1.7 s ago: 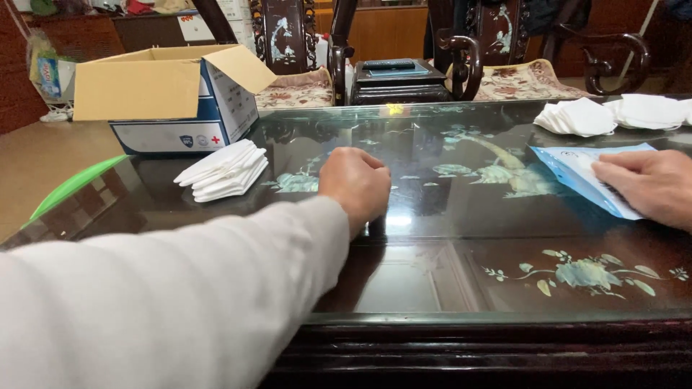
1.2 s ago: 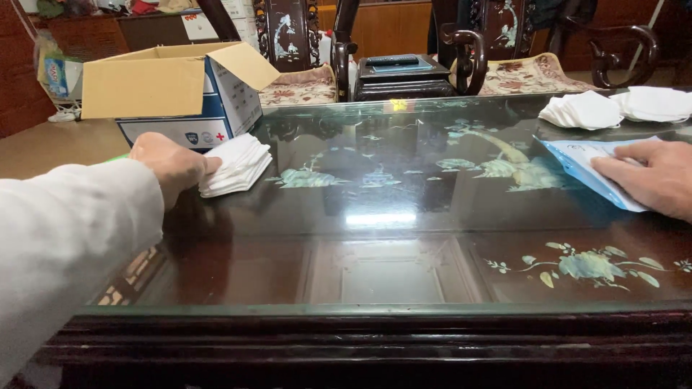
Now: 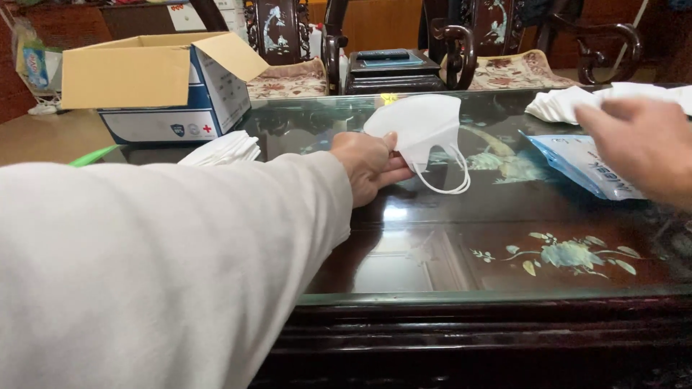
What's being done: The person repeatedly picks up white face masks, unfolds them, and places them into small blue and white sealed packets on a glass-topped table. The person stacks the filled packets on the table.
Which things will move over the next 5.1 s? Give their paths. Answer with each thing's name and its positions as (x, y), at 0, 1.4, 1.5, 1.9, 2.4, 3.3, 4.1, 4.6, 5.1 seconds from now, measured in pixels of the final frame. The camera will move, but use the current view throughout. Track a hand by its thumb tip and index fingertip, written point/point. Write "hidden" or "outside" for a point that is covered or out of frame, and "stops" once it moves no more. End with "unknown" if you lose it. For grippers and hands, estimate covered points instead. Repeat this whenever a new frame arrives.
blue and white mask packet: (589, 165) (589, 165) (584, 163) (573, 158) (537, 156) (478, 181) (485, 175) (474, 177) (472, 176)
white folded face mask: (418, 124) (414, 158) (415, 158) (416, 157) (433, 151) hidden hidden hidden hidden
left hand: (394, 138)/(389, 146) (411, 171)/(401, 157) (407, 151)/(404, 145) (404, 153)/(405, 154) (419, 146)/(419, 147) (462, 178)/(476, 167) (434, 193)/(436, 203) (435, 192)/(437, 192) (365, 166)/(361, 161)
right hand: (568, 107)/(588, 110) (434, 150)/(439, 144) (452, 135)/(455, 135) (541, 157)/(578, 150) (543, 149)/(554, 162) (480, 141)/(479, 174) (490, 144)/(509, 174) (478, 156)/(462, 147) (469, 169)/(469, 178)

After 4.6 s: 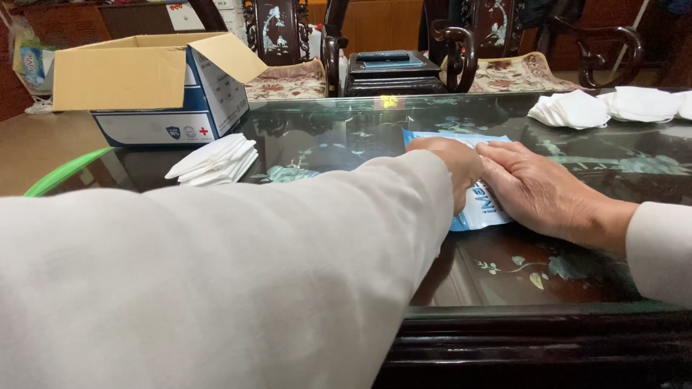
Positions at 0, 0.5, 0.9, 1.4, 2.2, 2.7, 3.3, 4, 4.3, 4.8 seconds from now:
blue and white mask packet: (484, 184) (481, 181) (609, 166) (610, 164) (605, 163) (604, 164) (604, 163) (607, 162) (609, 161) (616, 157)
white folded face mask: (208, 155) (208, 155) (208, 155) (212, 151) (216, 147) (215, 148) (369, 79) (417, 134) (421, 133) (426, 124)
left hand: (438, 195)/(440, 195) (367, 169)/(363, 162) (366, 169)/(376, 160) (270, 129)/(271, 135) (212, 166)/(150, 164) (212, 165)/(164, 159) (333, 90)/(325, 100) (401, 123)/(408, 134) (412, 147)/(419, 157) (407, 156)/(421, 154)
right hand: (483, 159)/(466, 149) (474, 172)/(473, 181) (611, 157)/(611, 153) (611, 156)/(614, 150) (609, 156)/(611, 147) (608, 155)/(612, 148) (605, 156)/(617, 148) (434, 144)/(434, 150) (431, 153)/(431, 158) (457, 133)/(437, 148)

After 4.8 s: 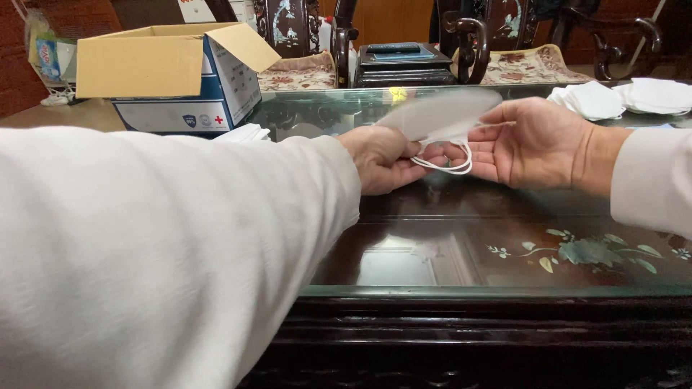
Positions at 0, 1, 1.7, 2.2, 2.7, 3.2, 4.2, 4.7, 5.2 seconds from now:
blue and white mask packet: (653, 128) (653, 128) (581, 143) (515, 161) (504, 173) (514, 173) (508, 163) (608, 158) (643, 157)
white folded face mask: (441, 115) (436, 150) (443, 150) (458, 150) hidden hidden hidden hidden hidden
left hand: (418, 148)/(433, 147) (425, 146)/(425, 144) (427, 143)/(428, 144) (442, 143)/(443, 153) (471, 174)/(472, 159) (440, 185)/(453, 192) (419, 147)/(428, 148) (388, 148)/(398, 145) (344, 124)/(357, 126)
right hand: (470, 125)/(450, 140) (577, 141)/(607, 138) (583, 127)/(589, 143) (477, 133)/(478, 155) (492, 133)/(489, 121) (500, 136)/(492, 130) (475, 150)/(498, 179) (608, 154)/(611, 164) (646, 150)/(653, 145)

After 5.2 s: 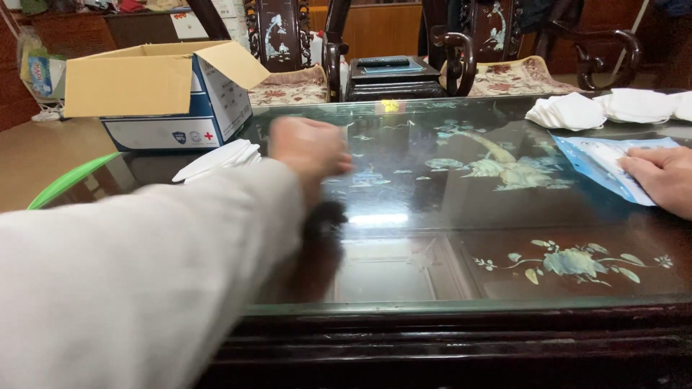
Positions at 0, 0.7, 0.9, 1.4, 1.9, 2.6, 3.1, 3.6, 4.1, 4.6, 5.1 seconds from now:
blue and white mask packet: (616, 165) (616, 166) (615, 166) (612, 166) (606, 194) (606, 194) (606, 194) (606, 194) (593, 160) (506, 154) (460, 175)
white folded face mask: (214, 159) (220, 153) (218, 133) (414, 137) (418, 129) (412, 133) (418, 153) (417, 157) (420, 158) (443, 152) (414, 172)
left hand: (328, 139)/(341, 140) (220, 169)/(179, 168) (200, 150)/(199, 146) (392, 160)/(387, 152) (394, 146)/(399, 150) (413, 154)/(422, 161) (391, 147)/(417, 151) (405, 154)/(411, 154) (408, 154)/(415, 163) (430, 147)/(436, 149) (414, 167)/(427, 156)
right hand: (621, 158)/(628, 153) (619, 157)/(628, 153) (618, 157)/(627, 152) (616, 155)/(644, 151) (481, 110)/(479, 129) (428, 153)/(426, 160) (433, 155)/(429, 156) (510, 115)/(520, 117) (566, 159)/(603, 155) (515, 142)/(519, 162) (445, 137)/(460, 158)

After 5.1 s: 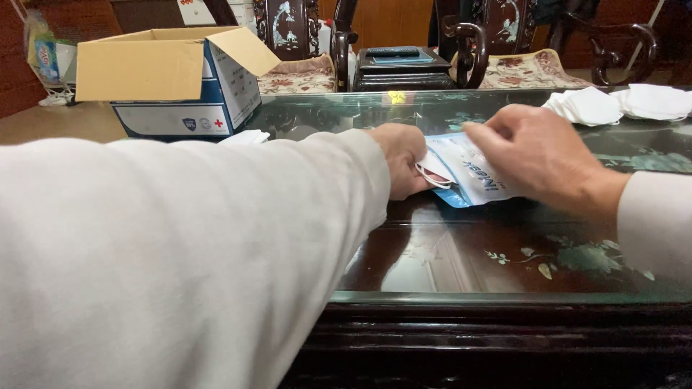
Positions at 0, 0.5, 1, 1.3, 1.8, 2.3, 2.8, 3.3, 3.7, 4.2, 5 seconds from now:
blue and white mask packet: (483, 169) (495, 174) (495, 175) (493, 175) (487, 168) (627, 163) stops
white folded face mask: (244, 136) (244, 136) (244, 136) (244, 136) (244, 136) (244, 136) (244, 136) (239, 149) (239, 122) (453, 124) (436, 137)
left hand: (427, 160)/(441, 149) (456, 176)/(467, 163) (450, 183)/(442, 185) (454, 183)/(448, 177) (379, 163)/(382, 156) (378, 161)/(387, 153) (325, 138)/(328, 133) (238, 162)/(191, 160) (225, 139)/(214, 130) (408, 137)/(400, 144) (436, 144)/(424, 155)
right hand: (463, 129)/(477, 152) (491, 138)/(483, 138) (494, 140)/(501, 170) (486, 145)/(484, 173) (484, 158)/(501, 181) (635, 153)/(641, 167) (637, 153)/(646, 151) (641, 155)/(648, 155) (638, 153)/(643, 151) (625, 104)/(644, 104) (447, 146)/(448, 151)

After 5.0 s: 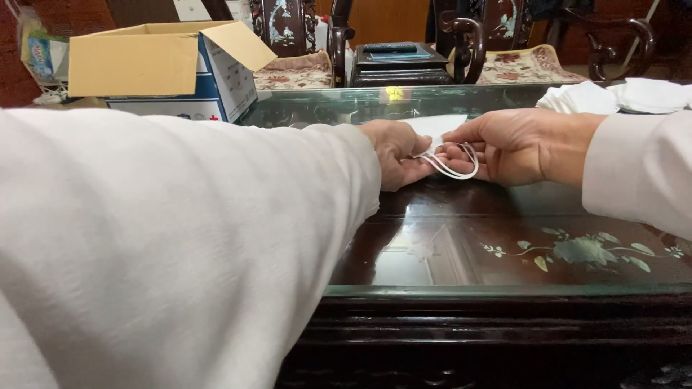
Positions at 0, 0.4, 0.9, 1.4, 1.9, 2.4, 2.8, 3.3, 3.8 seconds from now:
blue and white mask packet: (627, 159) (627, 159) (627, 159) (627, 159) (603, 149) (516, 160) (499, 168) stops
white folded face mask: (432, 129) (436, 108) (447, 143) (442, 147) (445, 148) (472, 153) hidden hidden hidden
left hand: (435, 139)/(422, 150) (419, 148)/(434, 148) (425, 116)/(425, 126) (427, 144)/(424, 136) (428, 146)/(431, 140) (455, 164)/(445, 168) (466, 119)/(482, 138) (443, 173)/(470, 163) (458, 172)/(456, 174)
right hand: (445, 140)/(446, 146) (473, 127)/(443, 139) (452, 138)/(452, 141) (585, 128)/(618, 121) (607, 140)/(615, 148) (500, 137)/(489, 166) (495, 127)/(495, 161) (503, 129)/(502, 152) (499, 135)/(487, 135)

